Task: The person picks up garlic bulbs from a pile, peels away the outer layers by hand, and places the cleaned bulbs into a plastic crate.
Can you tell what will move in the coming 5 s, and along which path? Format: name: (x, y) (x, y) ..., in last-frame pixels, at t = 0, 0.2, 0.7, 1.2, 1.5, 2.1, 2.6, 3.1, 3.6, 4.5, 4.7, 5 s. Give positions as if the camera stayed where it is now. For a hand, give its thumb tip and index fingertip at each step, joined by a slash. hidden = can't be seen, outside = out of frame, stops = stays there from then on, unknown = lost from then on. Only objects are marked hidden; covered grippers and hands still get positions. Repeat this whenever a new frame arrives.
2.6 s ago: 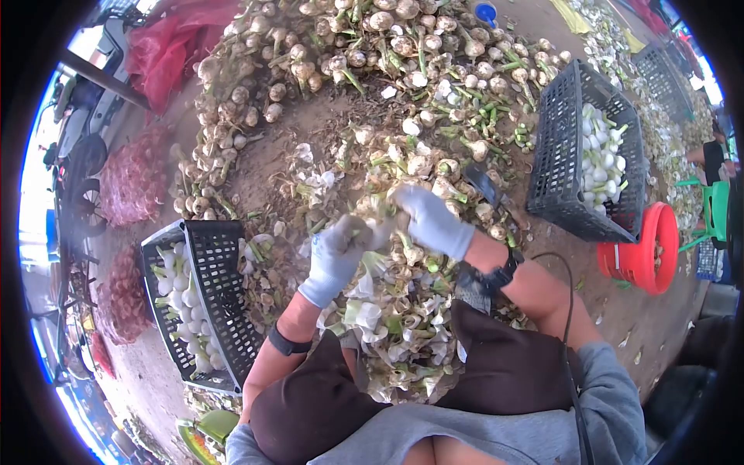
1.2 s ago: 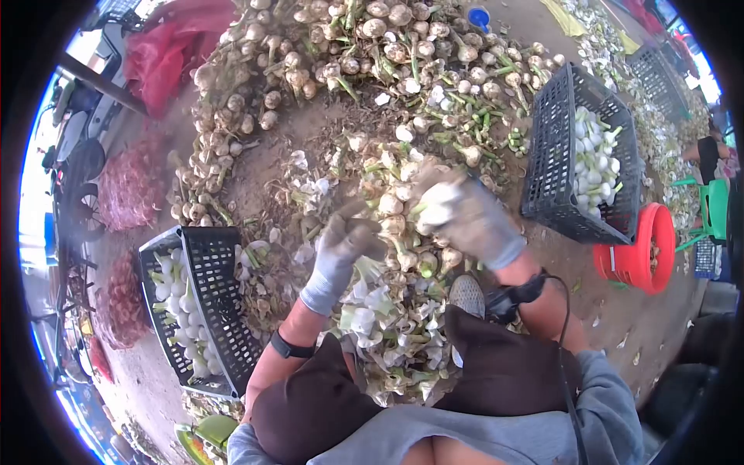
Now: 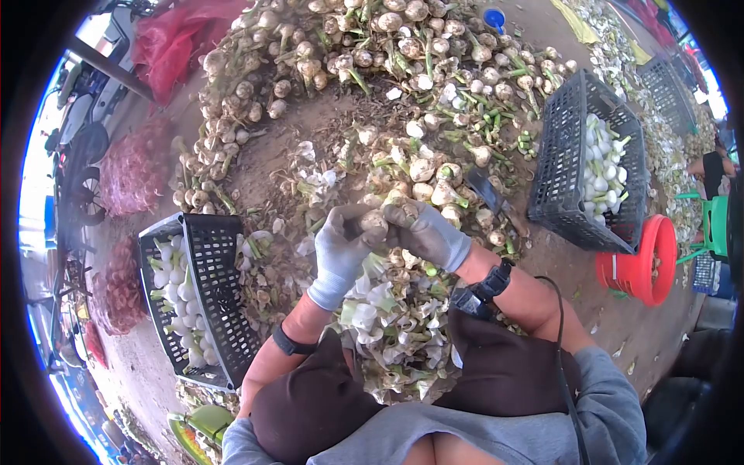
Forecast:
garlic bulb: (374, 222) (371, 222) (369, 224) (367, 233) (353, 226) (351, 225) (338, 223) (336, 230) (347, 228) (409, 228) (406, 228) (400, 236)
left hand: (380, 230)/(365, 209) (376, 231)/(363, 212) (343, 219)/(360, 213) (378, 243)/(359, 218) (339, 217)/(359, 216) (356, 237)/(344, 214) (348, 238)/(331, 212) (328, 228)/(342, 206) (333, 227)/(344, 209) (411, 239)/(392, 195) (406, 239)/(389, 197) (401, 246)/(385, 203)
right hand: (387, 214)/(381, 223) (395, 216)/(385, 223) (388, 223)/(378, 218) (387, 220)/(381, 230) (379, 230)/(371, 223) (376, 217)/(366, 214) (353, 233)/(353, 199) (353, 222)/(345, 208) (380, 238)/(379, 198) (445, 231)/(415, 196) (433, 220)/(419, 204) (423, 219)/(421, 193)

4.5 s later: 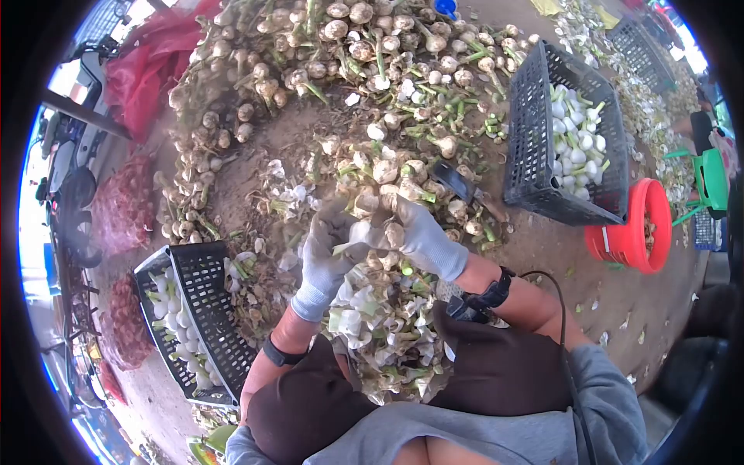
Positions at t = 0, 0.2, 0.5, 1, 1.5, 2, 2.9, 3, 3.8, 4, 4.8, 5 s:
garlic bulb: (360, 235) (359, 235) (355, 242) (560, 132) hidden hidden hidden hidden hidden hidden hidden hidden
garlic bulb: hidden hidden hidden hidden hidden (344, 225) (325, 228) (327, 229) (316, 235) (310, 242) (325, 223) (332, 220)
left hand: (366, 245)/(344, 204) (360, 245)/(341, 207) (357, 252)/(338, 213) (344, 243)/(347, 227) (358, 251)/(359, 234) (362, 246)/(337, 210) (314, 241)/(341, 234) (316, 239)/(337, 229) (301, 254)/(296, 246) (300, 263)/(294, 255) (300, 253)/(302, 234) (311, 248)/(307, 238)
right hand: (387, 234)/(364, 202) (381, 224)/(370, 209) (381, 222)/(377, 197) (476, 160)/(474, 122) (429, 205)/(428, 193) (373, 198)/(356, 201) (345, 227)/(336, 222) (348, 231)/(337, 226) (350, 261)/(337, 222) (347, 210)/(333, 199) (339, 241)/(341, 199) (354, 220)/(351, 209)

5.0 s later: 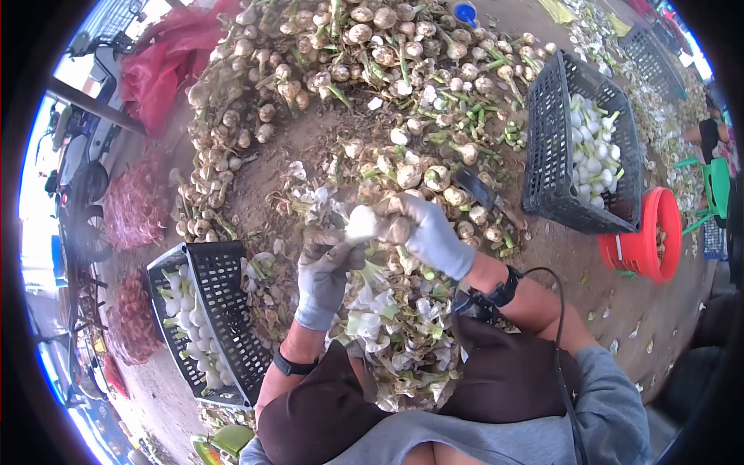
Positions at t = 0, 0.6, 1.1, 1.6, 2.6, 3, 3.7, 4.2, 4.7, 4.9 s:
garlic bulb: (362, 222) (361, 255) (356, 257) (394, 255) hidden hidden hidden hidden hidden hidden
garlic bulb: hidden hidden hidden hidden (316, 247) (298, 260) (260, 269) (259, 280) (253, 285) (189, 295)
left hand: (340, 249)/(336, 239) (373, 283)/(368, 237) (352, 283)/(366, 241) (372, 276)/(390, 251) (334, 258)/(305, 232) (320, 269)/(285, 247) (260, 275)/(269, 259) (254, 296)/(255, 253) (232, 287)/(253, 260) (197, 313)/(201, 272)
right hand: (384, 223)/(381, 212) (418, 191)/(401, 193) (377, 255)/(364, 225) (406, 269)/(385, 230) (338, 223)/(336, 241) (312, 244)/(325, 262) (274, 258)/(269, 260) (276, 269)/(272, 263) (273, 193)/(265, 202) (318, 279)/(298, 251)

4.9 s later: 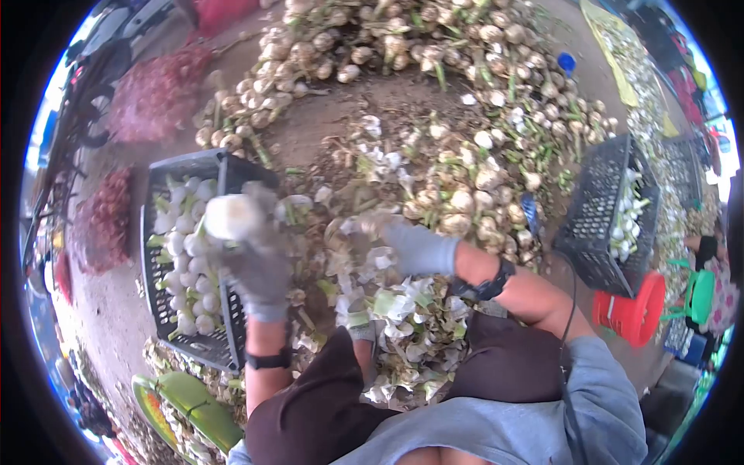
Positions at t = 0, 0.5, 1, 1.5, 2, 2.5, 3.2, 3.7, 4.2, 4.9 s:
garlic bulb: hidden (467, 197) (362, 223) (351, 230) (350, 221) (387, 247) (346, 206) (670, 188) hidden hidden
garlic bulb: hidden hidden hidden hidden hidden hidden hidden hidden (449, 210) (409, 223)
left hand: (241, 248)/(255, 192) (371, 234)/(367, 205) (380, 235)/(351, 209) (333, 220)/(366, 223) (340, 224)/(330, 203) (358, 260)/(357, 243) (330, 228)/(327, 200) (404, 225)/(397, 206) (449, 237)/(423, 185) (425, 239)/(399, 208)
right hand: (389, 248)/(374, 210) (458, 202)/(447, 181) (383, 209)/(371, 217) (382, 224)/(381, 219) (380, 222)/(370, 225) (407, 170)/(406, 174) (409, 257)/(400, 206) (542, 189)/(533, 172) (465, 212)/(444, 195) (442, 225)/(428, 225)

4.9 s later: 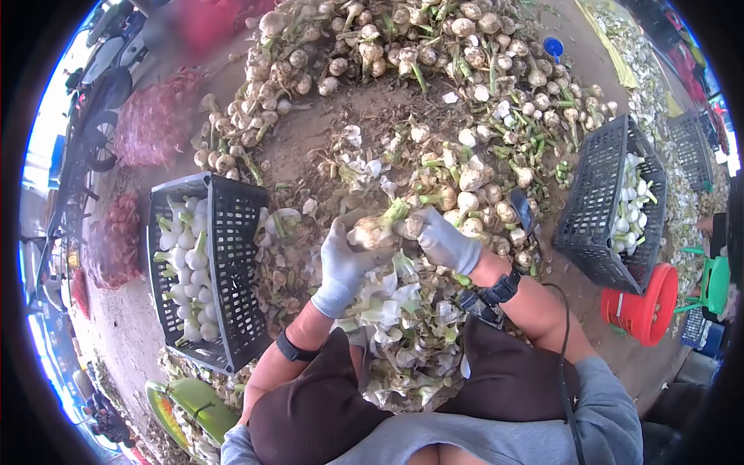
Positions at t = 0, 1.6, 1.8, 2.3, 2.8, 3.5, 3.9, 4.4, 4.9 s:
garlic bulb: (372, 231) (210, 238) (146, 263) hidden hidden hidden hidden hidden hidden
garlic bulb: hidden hidden hidden (411, 201) (360, 238) (346, 240) (341, 238) (320, 242) (308, 241)
left hand: (388, 246)/(365, 217) (214, 246)/(217, 224) (211, 250)/(219, 221) (348, 242)/(351, 221) (374, 253)/(347, 217) (352, 255)/(341, 218) (312, 227)/(352, 220) (304, 251)/(323, 225) (324, 257)/(295, 218)
right hand: (402, 232)/(394, 232) (407, 334)/(380, 310) (425, 209)/(414, 189) (429, 182)/(423, 158) (384, 215)/(369, 226) (373, 228)/(358, 233) (365, 239)/(356, 226) (358, 210)/(354, 207) (328, 246)/(330, 207)

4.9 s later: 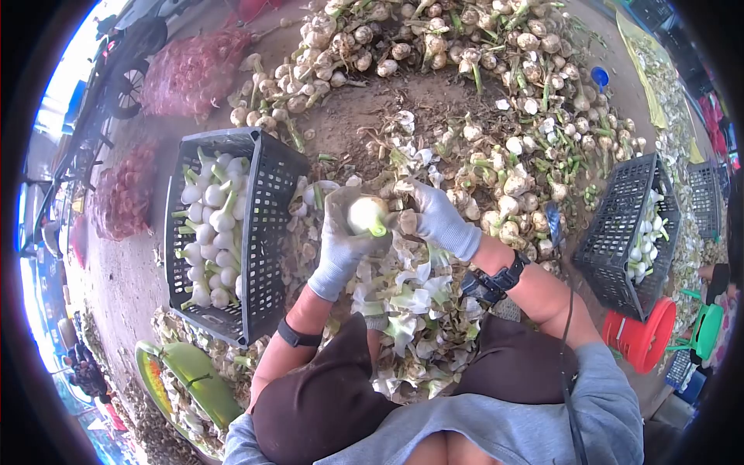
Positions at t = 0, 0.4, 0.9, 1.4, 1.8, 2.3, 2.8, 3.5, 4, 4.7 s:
garlic bulb: (367, 215) (376, 219) (375, 214) (380, 213) (378, 214) (382, 228) hidden hidden hidden hidden
left hand: (386, 235)/(358, 190) (378, 239)/(376, 197) (350, 198)/(387, 201) (374, 219)/(372, 189) (376, 222)/(368, 189) (371, 238)/(377, 201) (388, 230)/(391, 205) (388, 249)/(391, 223) (405, 238)/(382, 203) (401, 233)/(387, 209)
right hand: (390, 224)/(390, 185) (403, 201)/(405, 192) (411, 192)/(405, 181) (397, 237)/(396, 181) (412, 211)/(407, 209) (467, 165)/(466, 162) (464, 208)/(450, 191) (427, 224)/(424, 208) (411, 205)/(404, 213) (406, 218)/(401, 224)

